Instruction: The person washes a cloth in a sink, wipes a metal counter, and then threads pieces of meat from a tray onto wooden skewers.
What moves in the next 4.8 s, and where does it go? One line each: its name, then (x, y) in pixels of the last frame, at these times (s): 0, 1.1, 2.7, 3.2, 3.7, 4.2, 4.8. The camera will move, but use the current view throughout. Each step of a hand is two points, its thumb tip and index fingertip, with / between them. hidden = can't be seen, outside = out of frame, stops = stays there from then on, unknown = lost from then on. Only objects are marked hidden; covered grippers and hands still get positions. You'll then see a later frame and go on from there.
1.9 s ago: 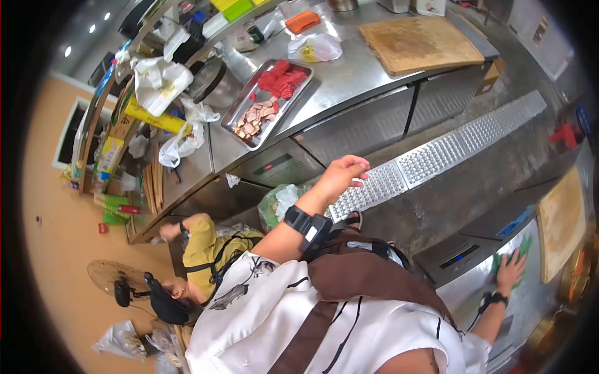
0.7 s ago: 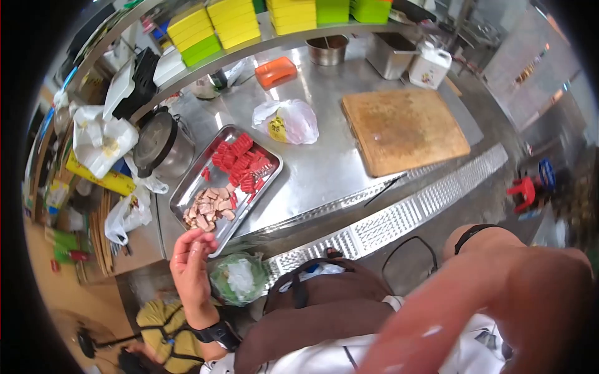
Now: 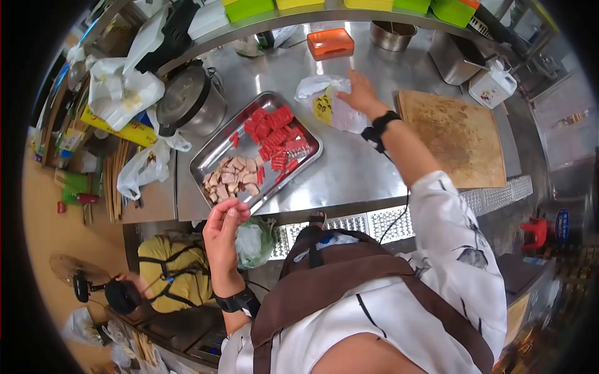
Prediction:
small plastic bag with yellow label: (331, 103) (386, 111) (345, 107) (340, 110) stops
left hand: (232, 209)/(235, 199) (295, 137)/(302, 133) (363, 117)/(344, 94) (275, 185)/(254, 172) (199, 319)/(184, 318) (238, 371)/outside outside
right hand: (339, 93)/(350, 72) (410, 101)/(401, 92) (477, 182)/(473, 187) (437, 142)/(435, 149) (245, 257)/(236, 244) (200, 318)/(189, 312) outside

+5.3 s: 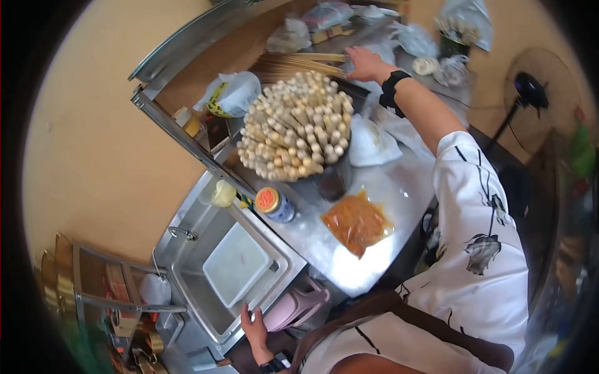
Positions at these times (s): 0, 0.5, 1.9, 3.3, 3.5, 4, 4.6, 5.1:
thick bundle of wooden skewers: (299, 65) (292, 64) (228, 305) hidden hidden hidden hidden hidden
left hand: (258, 309)/(245, 304) (282, 298)/(266, 296) outside unknown
right hand: (350, 77)/(348, 48) (335, 68)/(323, 49) (319, 347)/(294, 335) outside outside unknown

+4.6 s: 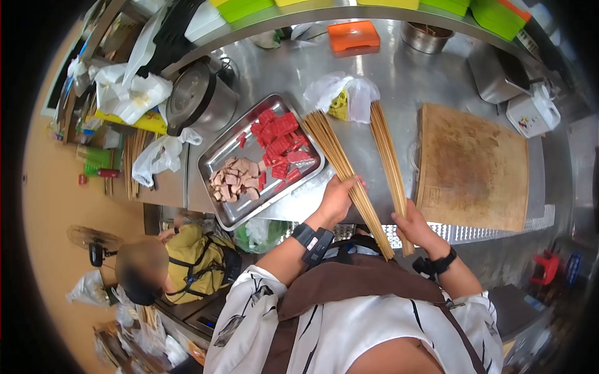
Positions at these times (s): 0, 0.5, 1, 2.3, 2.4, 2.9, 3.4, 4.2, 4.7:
small plastic bag with yellow label: (343, 96) (259, 80) stops
thick bundle of wooden skewers: (347, 180) (331, 181) (368, 180) (274, 188) (277, 188) (285, 180) (281, 176) (311, 189) (317, 193)
thinner bundle of wooden skewers: (390, 170) (346, 128) (378, 188) (328, 139) stops
small red meat piece: (280, 186) (280, 186) (280, 186) hidden hidden hidden hidden hidden (262, 181)
left hand: (355, 177)/(356, 174) (344, 181)/(342, 179) (351, 136)/(357, 131) (253, 160)/(257, 158) (254, 162)/(257, 161) (260, 159)/(263, 158) (258, 155)/(261, 151) (288, 155)/(289, 149) (262, 181)/(261, 176)
right hand: (394, 214)/(397, 203) (361, 160)/(359, 149) (390, 250)/(387, 228) (265, 193)/(270, 192) (269, 192)/(274, 192) (277, 189)/(281, 185) (287, 193)/(272, 178) (302, 196)/(305, 191) (308, 198)/(311, 195)

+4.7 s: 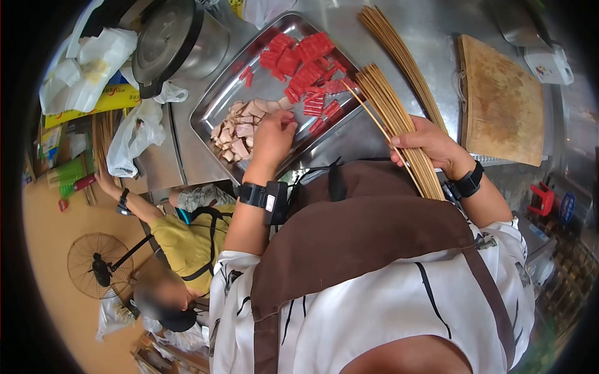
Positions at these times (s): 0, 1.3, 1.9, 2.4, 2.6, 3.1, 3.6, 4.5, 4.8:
thick bundle of wooden skewers: (401, 131) (387, 141) (392, 138) (392, 133) (391, 132) (390, 132) (391, 133) (388, 141) (388, 144)
small red meat piece: (290, 123) (309, 90) (317, 89) (327, 93) (329, 95) (332, 103) (333, 118) (328, 122) (329, 124)
small red meat piece: (316, 125) hidden hidden hidden hidden hidden hidden (295, 119) (296, 121)
left hand: (293, 124)/(289, 118) (296, 89)/(300, 77) (302, 83)/(308, 73) (316, 86)/(321, 78) (317, 89)/(323, 81) (321, 96)/(326, 91) (333, 94)/(330, 84) (291, 127)/(285, 119) (293, 112)/(292, 106)
right hand: (393, 140)/(389, 134) (381, 159)/(374, 145) (385, 157)/(376, 141) (387, 152)/(378, 137) (387, 153)/(376, 137) (384, 149)/(373, 133) (388, 148)/(373, 137) (384, 158)/(377, 147) (383, 164)/(376, 153)

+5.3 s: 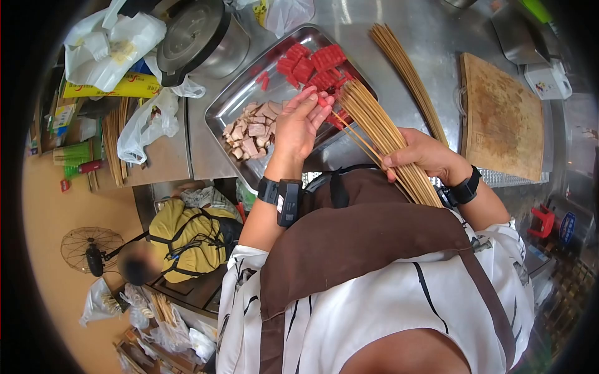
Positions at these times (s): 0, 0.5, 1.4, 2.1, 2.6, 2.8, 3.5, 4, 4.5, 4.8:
thick bundle of wooden skewers: (389, 140) (391, 136) (390, 132) (391, 131) (391, 133) (395, 131) (402, 135) (403, 136) (401, 137) (399, 137)
small red meat piece: (336, 122) (338, 117) (337, 114) (341, 117) (343, 117) (344, 117) (347, 118) (349, 111) (347, 112) (345, 116)
small red meat piece: (323, 101) (328, 99) (329, 98) (340, 104) (342, 112) (347, 115) (349, 116) (352, 110) (350, 112) (348, 114)
small red meat piece: hidden hidden hidden hidden hidden hidden hidden (319, 116) (310, 116) (323, 95)
left hand: (312, 96)/(316, 89) (318, 93)/(321, 85) (318, 90)/(319, 84) (329, 97)/(331, 90) (334, 105)/(336, 100) (340, 107)/(342, 104) (350, 95)/(347, 90) (319, 117)/(317, 112) (315, 119)/(308, 110) (313, 91)/(317, 84)
right hand: (388, 163)/(377, 150) (389, 156)/(382, 145) (388, 151)/(380, 141) (388, 151)/(380, 138) (386, 150)/(379, 140) (388, 145)/(381, 134) (397, 148)/(387, 138) (398, 148)/(392, 140) (396, 153)/(390, 141) (393, 156)/(387, 143)

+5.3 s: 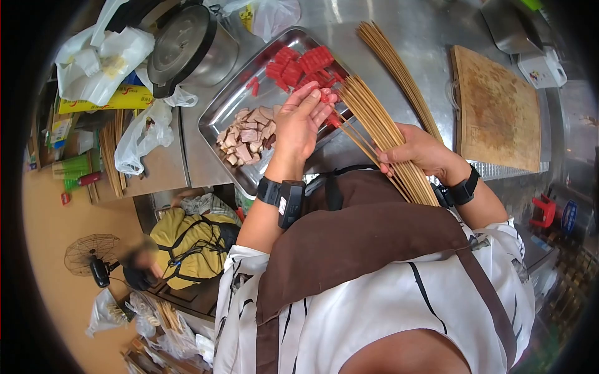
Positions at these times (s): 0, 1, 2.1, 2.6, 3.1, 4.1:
thick bundle of wooden skewers: (389, 139) (390, 142) (384, 134) (399, 126) (401, 132) (401, 134)
small red meat piece: (333, 120) (336, 123) hidden (357, 105) (359, 115) (353, 110)
small red meat piece: (336, 119) (337, 123) hidden (360, 104) (361, 113) (357, 110)
small red meat piece: (325, 97) (330, 108) (335, 111) (357, 102) (358, 105) (361, 113)
left hand: (314, 92)/(316, 84) (320, 102)/(317, 93) (329, 108)/(329, 99) (356, 100)/(355, 93) (352, 92)/(349, 90) (332, 118)/(332, 114)

